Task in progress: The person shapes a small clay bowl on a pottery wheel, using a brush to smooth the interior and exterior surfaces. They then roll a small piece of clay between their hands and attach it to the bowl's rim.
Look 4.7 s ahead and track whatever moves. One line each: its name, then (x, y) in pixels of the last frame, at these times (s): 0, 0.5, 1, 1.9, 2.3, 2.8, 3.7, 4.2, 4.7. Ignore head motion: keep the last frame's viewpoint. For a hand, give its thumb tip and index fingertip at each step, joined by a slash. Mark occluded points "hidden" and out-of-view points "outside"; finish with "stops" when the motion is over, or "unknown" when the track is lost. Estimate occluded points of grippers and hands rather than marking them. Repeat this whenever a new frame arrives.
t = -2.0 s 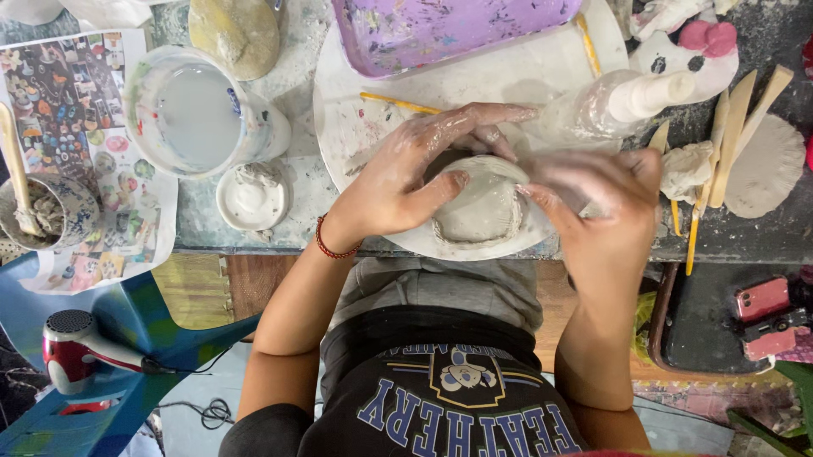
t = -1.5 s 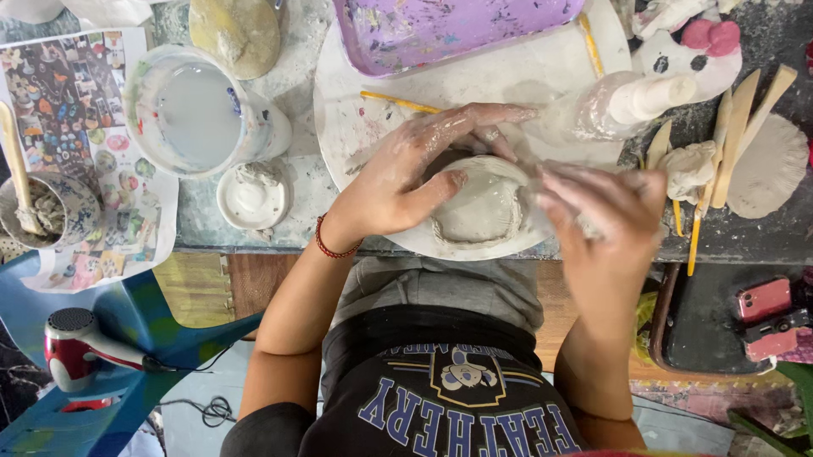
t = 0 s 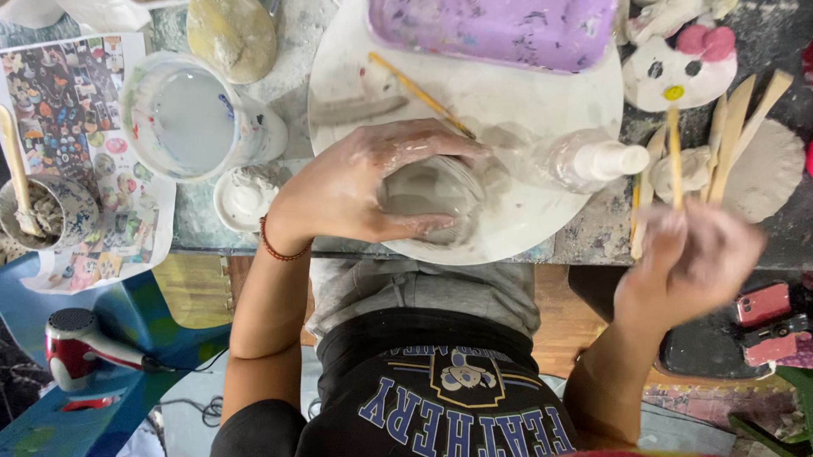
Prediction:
small gray clay bowl: (429, 201) (417, 196) (418, 193) (420, 194) (419, 196) (421, 200) (469, 208) (466, 209) (449, 215)
purple paint-stained tray: (493, 19) (520, 34) (520, 34) (520, 34) (520, 34) (520, 34) (460, 25) (451, 20) (451, 20)
clear spray bottle: (588, 161) (564, 183) (564, 183) (564, 183) (564, 183) (564, 183) (605, 126) (596, 123) (596, 123)
yellow paintbrush with dark tip: (420, 94) (429, 87) (429, 87) (429, 87) (429, 87) (429, 87) (422, 110) (421, 117) (421, 117)
yellow paintbrush with clay-coated tip: (676, 165) (531, 258) (478, 247) (486, 253) (468, 253) (455, 262) (546, 230) (556, 222) (554, 242)
gray clay coil: (357, 110) (371, 89) (371, 89) (371, 89) (371, 89) (371, 89) (365, 145) stops
left hand: (441, 230)/(471, 156) (436, 176)/(457, 164) (442, 164)/(448, 156) (434, 167)/(447, 160) (430, 169)/(446, 160) (432, 174)/(448, 162) (451, 170)/(489, 151) (456, 174)/(495, 151) (459, 158)/(508, 166)
right hand: (678, 223)/(694, 215) (537, 268)/(564, 267) (462, 248)/(481, 241) (465, 263)/(484, 254) (447, 265)/(468, 261) (454, 279)/(459, 277) (551, 232)/(570, 231) (563, 223)/(575, 226) (558, 239)/(571, 242)

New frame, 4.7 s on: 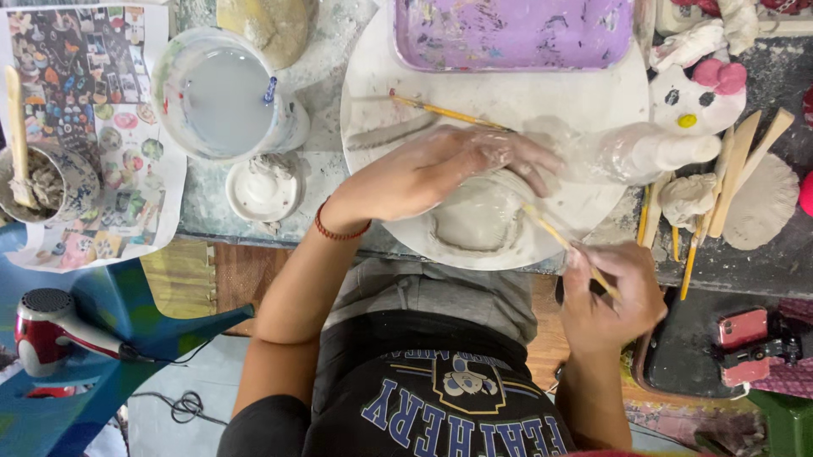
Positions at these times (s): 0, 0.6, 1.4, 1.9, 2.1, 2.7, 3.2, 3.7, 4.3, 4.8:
small gray clay bowl: (480, 212) (506, 209) (500, 210) (502, 209) (500, 208) (499, 205) (571, 170) (592, 149) (596, 136) (596, 136)
purple paint-stained tray: (512, 20) (512, 20) (512, 20) (512, 20) (512, 20) (494, 15) (410, 57) (395, 90) stops
clear spray bottle: (645, 152) (645, 152) (645, 152) (645, 152) (645, 152) (674, 113) (641, 16) (595, 3) outside outside
yellow paintbrush with dark tip: (452, 113) (452, 113) (452, 113) (452, 113) (452, 113) (451, 116) (472, 144) (481, 154) (500, 137) (500, 137)
yellow paintbrush with clay-coated tip: (569, 249) (583, 259) (600, 231) (551, 243) (582, 247) (577, 261) (541, 270) (570, 215) (674, 98) (617, 70)
gray clay coil: (391, 133) (391, 133) (391, 133) (391, 133) (391, 133) (405, 147) hidden hidden (490, 234) (484, 252)
left hand: (499, 155)/(544, 168) (465, 135)/(549, 136) (522, 149)/(571, 146) (514, 147)/(556, 141) (511, 133)/(559, 140) (459, 145)/(560, 136) (478, 180)/(539, 135) (495, 200)/(533, 129) (490, 244)/(490, 182) (462, 237)/(492, 177)
right hand: (574, 247)/(586, 250) (589, 277)/(607, 274) (607, 246)/(613, 239) (546, 251)/(558, 244) (578, 247)/(590, 241) (574, 258)/(585, 260) (545, 279)/(558, 276) (578, 231)/(591, 236) (695, 142)/(706, 135) (669, 163)/(695, 132)

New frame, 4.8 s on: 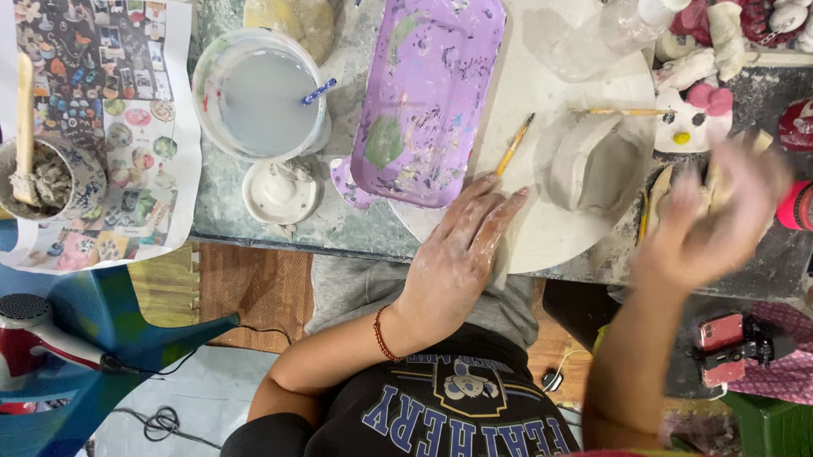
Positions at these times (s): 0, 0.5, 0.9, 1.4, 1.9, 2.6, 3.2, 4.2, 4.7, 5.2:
gray clay coil: (503, 260) (558, 242) (579, 249) (546, 234) (547, 235) (542, 234) (552, 242) (467, 239) hidden hidden
left hand: (482, 246)/(517, 189) (525, 250)/(559, 208) (534, 278)/(576, 243) (517, 255)/(545, 218) (530, 248)/(555, 206) (507, 252)/(542, 211) (525, 262)/(538, 233) (467, 256)/(484, 226) (413, 218)/(452, 115) (381, 128)/(472, 37)
right hand: (680, 178)/(701, 151) (557, 252)/(580, 251) (590, 261)/(598, 270) (641, 261)/(634, 262) (621, 251)/(609, 248) (588, 247)/(586, 248) (573, 259)/(589, 248) (511, 254)/(515, 237) (509, 233)/(499, 186) (309, 324)/(301, 192)

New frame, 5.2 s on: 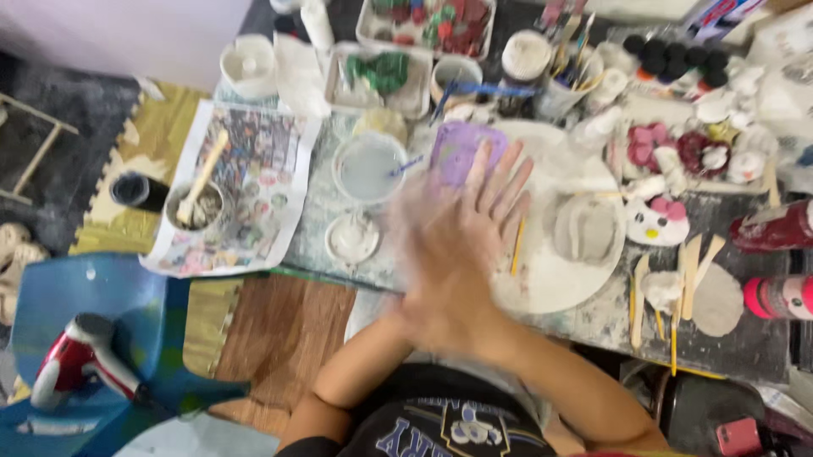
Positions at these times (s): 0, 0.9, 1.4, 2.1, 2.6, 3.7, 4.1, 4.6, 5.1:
clear spray bottle: (594, 128) (594, 128) (654, 170) (547, 314) (659, 294) (644, 295) stops
small clay ball: hidden (479, 271) (460, 252) (481, 282) (489, 286) (501, 314) (503, 316) (506, 317) (491, 314)
left hand: (433, 193)/(488, 152) (461, 216)/(505, 196) (422, 208)/(464, 165) (451, 221)/(495, 179) (469, 226)/(510, 189) (452, 251)/(527, 222) (469, 238)/(524, 227) (460, 240)/(532, 215) (491, 250)/(557, 244)
right hand: (379, 289)/(397, 200) (553, 169)/(635, 109) (588, 200)/(662, 148) (522, 319)/(532, 290) (621, 275)/(696, 281) (508, 311)/(508, 273) (534, 311)/(505, 279) (524, 313)/(495, 291) (495, 328)/(489, 280)

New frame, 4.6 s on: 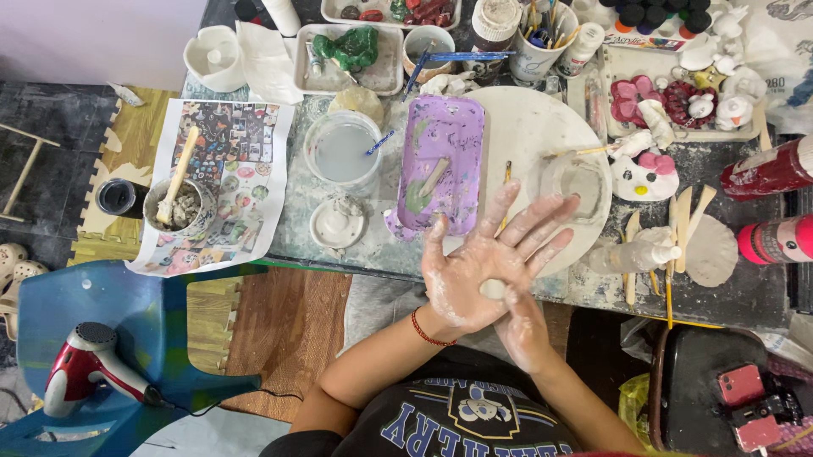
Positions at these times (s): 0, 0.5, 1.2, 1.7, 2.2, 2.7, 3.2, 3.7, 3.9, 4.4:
left hand: (440, 215)/(512, 182) (473, 223)/(540, 210) (463, 235)/(533, 229) (472, 223)/(521, 206) (447, 221)/(526, 218) (495, 235)/(526, 194) (446, 232)/(508, 166) (442, 221)/(462, 160) (465, 242)/(491, 166) (418, 192)/(493, 141)
right hand: (515, 285)/(486, 265) (486, 302)/(477, 254) (488, 290)/(484, 258) (508, 279)/(479, 243) (486, 290)/(488, 256) (501, 297)/(499, 244) (424, 315)/(429, 214) (434, 240)/(436, 168) (428, 280)/(432, 230) (451, 242)/(501, 139)

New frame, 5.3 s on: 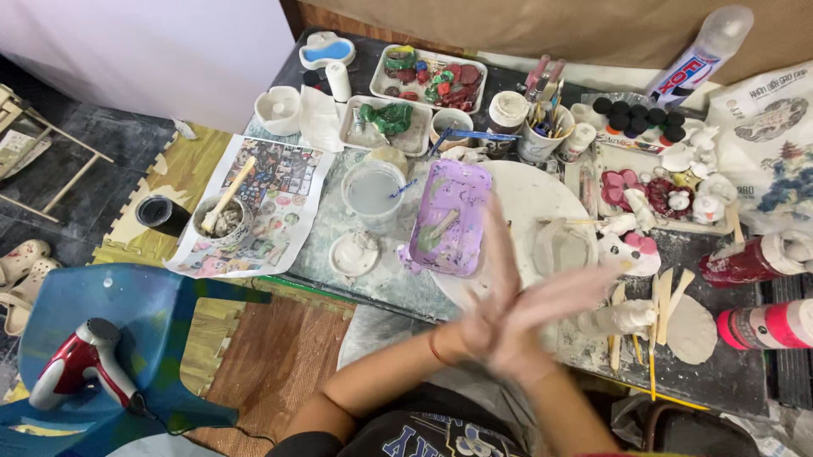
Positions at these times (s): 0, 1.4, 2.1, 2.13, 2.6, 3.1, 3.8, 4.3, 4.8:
left hand: (495, 335)/(524, 243) (497, 257)/(525, 220) (477, 243)/(533, 223) (477, 240)/(530, 219) (492, 237)/(554, 224) (499, 246)/(548, 238) (508, 248)/(550, 233) (499, 252)/(542, 237) (516, 256)/(566, 244)
right hand: (471, 287)/(500, 220) (477, 261)/(527, 218) (501, 274)/(535, 232) (498, 275)/(534, 232) (493, 268)/(524, 227) (468, 279)/(528, 228) (502, 257)/(548, 237) (495, 266)/(515, 226) (439, 351)/(440, 292)

